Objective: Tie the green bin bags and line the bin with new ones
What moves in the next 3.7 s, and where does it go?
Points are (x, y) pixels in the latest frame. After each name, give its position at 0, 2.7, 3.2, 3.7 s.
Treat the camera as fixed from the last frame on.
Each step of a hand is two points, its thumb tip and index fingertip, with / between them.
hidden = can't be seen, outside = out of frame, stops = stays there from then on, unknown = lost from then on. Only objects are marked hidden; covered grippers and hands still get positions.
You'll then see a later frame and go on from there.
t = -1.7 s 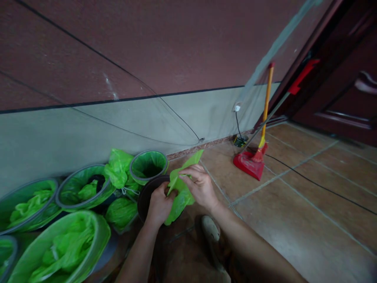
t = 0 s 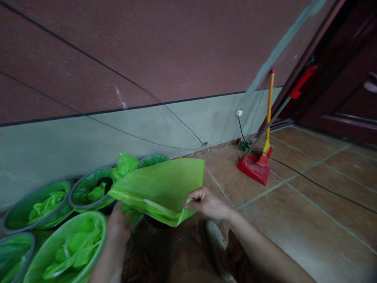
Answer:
green plastic bin bag: (162, 189) (153, 217) (157, 192) (152, 191)
left hand: (121, 198)/(127, 197) (105, 196)/(100, 191) (104, 198)/(99, 190) (110, 204)/(105, 191)
right hand: (182, 209)/(182, 210) (192, 186)/(190, 176) unknown

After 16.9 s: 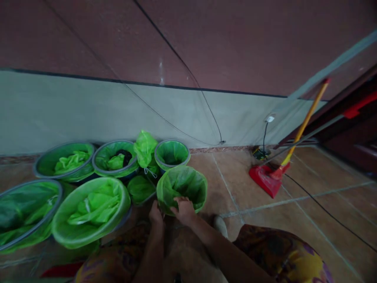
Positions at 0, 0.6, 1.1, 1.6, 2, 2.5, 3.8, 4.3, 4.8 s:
left hand: (159, 201)/(161, 203) (159, 196)/(161, 199) (158, 198)/(156, 194) (165, 200)/(163, 197) (165, 195)/(159, 194) (177, 216)/(180, 216) (173, 224)/(174, 225) (172, 221)/(172, 224) (165, 212)/(171, 203)
right hand: (173, 208)/(173, 201) (177, 204)/(176, 208) (173, 213)/(168, 210) (175, 215)/(173, 214) (196, 214)/(191, 211) (196, 214)/(190, 215) (195, 219)/(193, 220) (190, 226)/(186, 226) unknown

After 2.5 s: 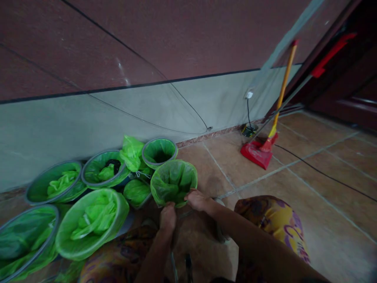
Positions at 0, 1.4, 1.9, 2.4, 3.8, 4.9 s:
green plastic bin bag: (174, 183) (178, 190) stops
left hand: (172, 210)/(176, 208) (169, 218)/(171, 218) (168, 216)/(170, 218) (159, 209)/(165, 200) (173, 214)/(175, 218) (183, 213)/(185, 214)
right hand: (190, 203)/(185, 205) (189, 208)/(188, 209) (185, 216)/(182, 216) unknown

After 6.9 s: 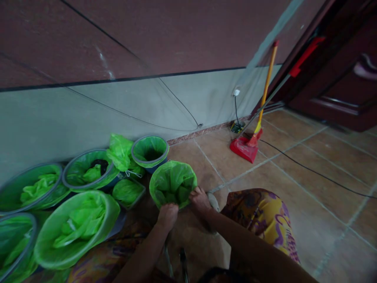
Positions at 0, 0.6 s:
left hand: (173, 210)/(176, 213) (164, 210)/(172, 199)

